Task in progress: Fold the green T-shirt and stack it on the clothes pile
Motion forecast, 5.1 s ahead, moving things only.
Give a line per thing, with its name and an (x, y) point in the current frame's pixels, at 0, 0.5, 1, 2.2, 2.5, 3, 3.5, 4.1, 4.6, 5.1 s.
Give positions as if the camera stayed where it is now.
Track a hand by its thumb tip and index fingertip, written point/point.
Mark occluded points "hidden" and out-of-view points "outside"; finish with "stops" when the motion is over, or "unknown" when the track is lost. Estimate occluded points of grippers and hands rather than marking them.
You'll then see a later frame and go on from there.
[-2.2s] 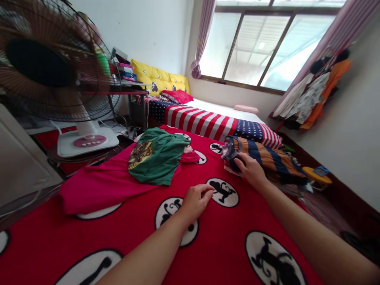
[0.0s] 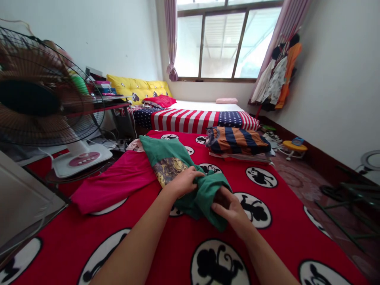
green T-shirt: (184, 173) (197, 162) (204, 176) (214, 180) (216, 170) (227, 176) (237, 185) (233, 177) (221, 232) (221, 229)
left hand: (196, 185)/(207, 175) (199, 152)/(196, 145) unknown
right hand: (213, 203)/(209, 190) (207, 200)/(216, 178) (235, 184)/(233, 185) (237, 183)/(237, 186) (302, 177)/(304, 185) (309, 175)/(325, 168) (236, 215)/(240, 208) (249, 184)/(253, 185) (253, 192)/(244, 189) (259, 187)/(256, 184)

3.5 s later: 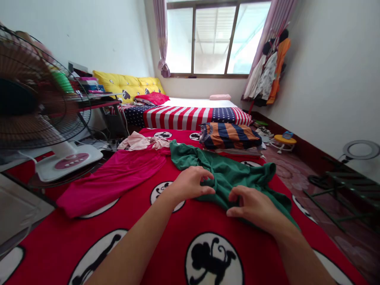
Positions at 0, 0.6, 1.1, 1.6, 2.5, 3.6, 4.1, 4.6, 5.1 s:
green T-shirt: (229, 178) (224, 171) (212, 225) (214, 223) (213, 222) (207, 219) (210, 229) (211, 232) (205, 219)
left hand: (216, 192)/(215, 181) (191, 154)/(189, 156) (154, 141)/(165, 147) (184, 177)/(190, 172) (185, 165)/(185, 162) (167, 199)/(168, 186) (149, 205)/(153, 185) (138, 228)/(142, 222) (169, 179)/(173, 174)
right hand: (229, 208)/(232, 201) (240, 177)/(244, 178) (243, 184)/(236, 182) (250, 179)/(247, 177) (245, 179)/(243, 172) (240, 202)/(239, 181) (310, 209)/(299, 200) (327, 278)/(319, 267) (237, 176)/(238, 169)

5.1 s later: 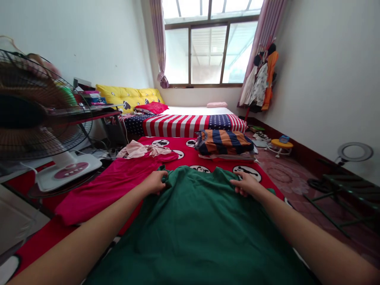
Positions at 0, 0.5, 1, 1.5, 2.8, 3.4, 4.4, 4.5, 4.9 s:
green T-shirt: (201, 226) (200, 220) (201, 218) (208, 219) (204, 223) (206, 194) (206, 239) (206, 238) (212, 225)
left hand: (165, 186)/(169, 180) (159, 164)/(158, 162) (178, 167)/(179, 162) (183, 162)/(180, 150) outside (163, 231)/(166, 202) outside outside (202, 194)/(202, 181)
right hand: (231, 181)/(232, 174) (241, 169)/(242, 163) (224, 173)/(225, 167) (229, 162)/(230, 154) (307, 284)/(293, 276) (255, 220)/(250, 201) unknown

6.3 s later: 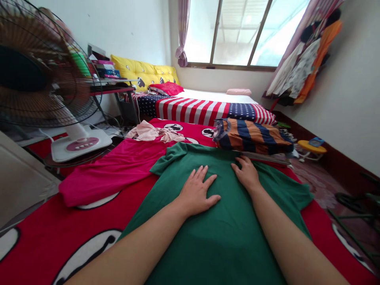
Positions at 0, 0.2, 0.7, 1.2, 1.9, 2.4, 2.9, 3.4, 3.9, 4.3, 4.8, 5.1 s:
green T-shirt: (218, 215) (218, 217) (210, 216) (218, 218) (214, 219) (211, 217) (212, 219) (217, 226) (221, 217) (223, 213) (222, 214) (220, 219)
left hand: (221, 198)/(217, 176) (212, 187)/(201, 167) (166, 159)/(161, 152) (203, 168)/(201, 170) (180, 161)/(182, 156) (187, 161)/(188, 147) (196, 173)/(192, 160) stops
right hand: (233, 163)/(235, 158) (232, 164)/(235, 157) (231, 165)/(234, 158) (232, 165)/(234, 159) (232, 165)/(234, 159) (231, 165)/(234, 159) (232, 165)/(234, 158) (242, 192)/(245, 177) (273, 168)/(270, 166) (269, 161)/(267, 163) (265, 164)/(268, 163) (246, 177)/(248, 166)

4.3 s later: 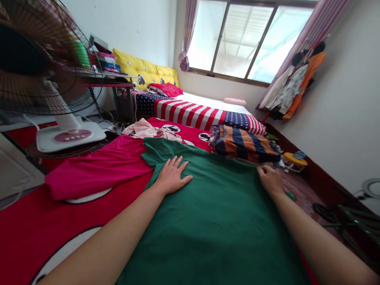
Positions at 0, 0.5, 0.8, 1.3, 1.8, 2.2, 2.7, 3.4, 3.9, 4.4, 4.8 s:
green T-shirt: (213, 215) (212, 216) (210, 221) (205, 231) (200, 225) (200, 228) (213, 239) (207, 246) (213, 245) (241, 259) (224, 237)
right hand: (259, 168)/(257, 170) (255, 171)/(258, 170) (237, 181)/(239, 172) (230, 189)/(237, 181) (212, 194)/(213, 185) (211, 193)/(212, 185) (212, 194)/(212, 186) (211, 194)/(210, 189) (185, 166)/(191, 161) (217, 165)/(215, 160) (216, 175)/(219, 169)

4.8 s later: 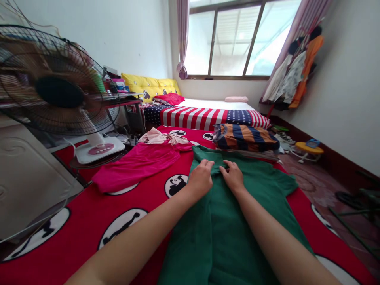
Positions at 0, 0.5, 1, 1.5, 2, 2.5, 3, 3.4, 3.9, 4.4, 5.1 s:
green T-shirt: (233, 215) (234, 208) (230, 200) (231, 192) (232, 196) (231, 201) (231, 204) (227, 207) (234, 213) (235, 213) (225, 232)
left hand: (210, 173)/(214, 166) (212, 177)/(209, 165) stops
right hand: (221, 166)/(223, 161) (221, 163)/(221, 160) (213, 150)/(210, 149) (207, 144)/(208, 143) (211, 150)/(210, 147) (226, 154)/(225, 153) (228, 158)/(229, 157) (227, 173)/(226, 175) (280, 182)/(289, 179) (275, 159)/(277, 158) (302, 272)/(311, 271)

